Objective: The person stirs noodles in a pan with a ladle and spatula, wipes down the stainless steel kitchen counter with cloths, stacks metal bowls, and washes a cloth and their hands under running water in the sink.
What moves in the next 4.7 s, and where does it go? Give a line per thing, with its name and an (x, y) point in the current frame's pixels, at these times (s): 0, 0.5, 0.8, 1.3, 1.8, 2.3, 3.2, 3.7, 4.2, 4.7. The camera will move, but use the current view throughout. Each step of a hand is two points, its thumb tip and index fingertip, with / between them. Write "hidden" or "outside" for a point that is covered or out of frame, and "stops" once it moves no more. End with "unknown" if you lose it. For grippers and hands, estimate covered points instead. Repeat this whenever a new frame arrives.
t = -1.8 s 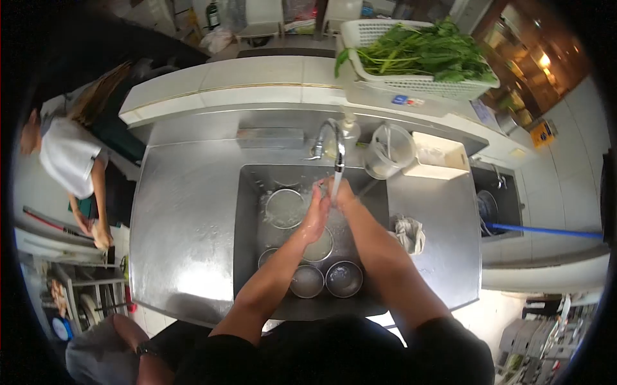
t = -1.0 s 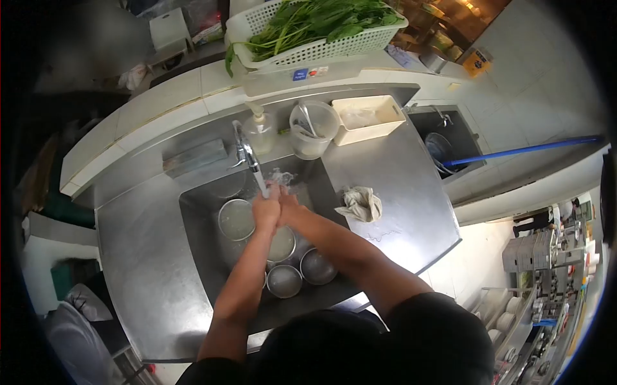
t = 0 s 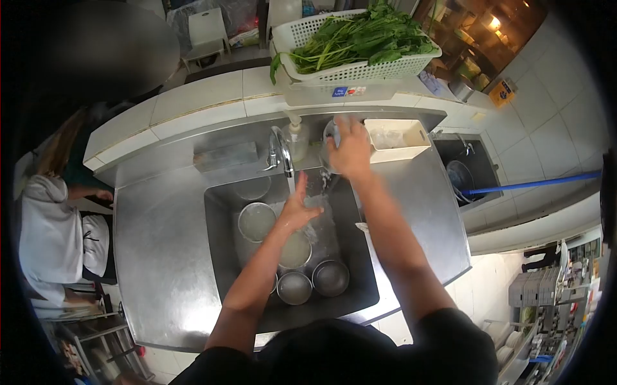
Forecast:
off-white dish cloth: (362, 227) (362, 227) (375, 226) (382, 222) (379, 260) (385, 314) (385, 318) (371, 281) (352, 301) (358, 271)
blue-green scouring sponge: (335, 134) (347, 139) stops
left hand: (322, 204)/(304, 169) (302, 202)/(307, 199) (288, 181)/(288, 185) (290, 198)/(270, 175) (358, 249)/(353, 233) (363, 303)/(365, 273) (360, 299)/(378, 275) (363, 282)/(358, 273) (358, 288)/(360, 285) (351, 265)/(377, 254)
right hand: (336, 131)/(339, 116) (293, 217)/(290, 203) (381, 205)/(394, 192) (387, 210)/(391, 201) (392, 238)/(394, 224) (379, 262)/(363, 263) (362, 281)/(359, 290) (363, 267)/(366, 265) (355, 267)/(354, 264) (345, 262)/(344, 252)

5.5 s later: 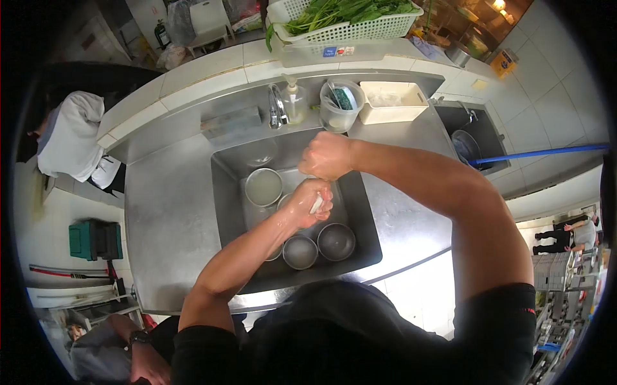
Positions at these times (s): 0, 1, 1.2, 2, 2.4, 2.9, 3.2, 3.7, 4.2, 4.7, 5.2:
off-white dish cloth: (317, 200) (289, 175) (290, 166) (388, 192) (386, 184) stops
blue-green scouring sponge: (342, 98) (342, 98) (342, 98) (342, 98) (342, 98) (339, 104) (345, 85) (304, 168) (315, 133) (329, 91) (341, 96)
left hand: (328, 190)/(323, 193) (294, 165)/(292, 174) (299, 157)/(296, 169) (294, 142)/(316, 147) (298, 156)/(310, 166) (307, 156)/(314, 166) (314, 149)/(323, 159) (302, 160)/(318, 161) (259, 152)/(290, 151) (298, 154)/(308, 155) (280, 143)/(297, 142)
right hand: (322, 170)/(317, 163) (292, 178)/(294, 176) (295, 184)/(297, 184) (385, 206)/(394, 195) (346, 93)/(350, 86) (344, 107)/(343, 103) (349, 74)/(358, 75) (305, 157)/(311, 158) (289, 124)/(292, 121) (323, 87)/(327, 79) (278, 150)/(284, 146)

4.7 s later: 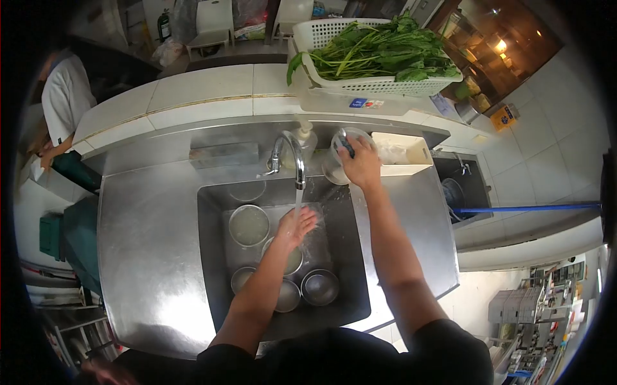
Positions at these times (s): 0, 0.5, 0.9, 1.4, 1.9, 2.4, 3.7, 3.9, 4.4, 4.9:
blue-green scouring sponge: (346, 146) (357, 153) (357, 153) (357, 153) (357, 153) (347, 151) (359, 157) stops
left hand: (297, 206)/(307, 206) (284, 198)/(303, 199) (312, 227)/(309, 215) (321, 237)/(310, 201) (300, 221)/(295, 194) (310, 242)/(312, 207) (312, 227)/(314, 196) (309, 228)/(306, 202) (281, 194)/(285, 197) (284, 194)/(292, 194)
right hand: (346, 146)/(351, 136) (281, 206)/(286, 198) (289, 203)/(294, 201) (295, 195)/(287, 199) (292, 219)/(288, 209) (353, 154)/(355, 148) (370, 166)/(363, 147) (324, 181)/(320, 166) (299, 175)/(283, 180) (291, 211)/(290, 213)

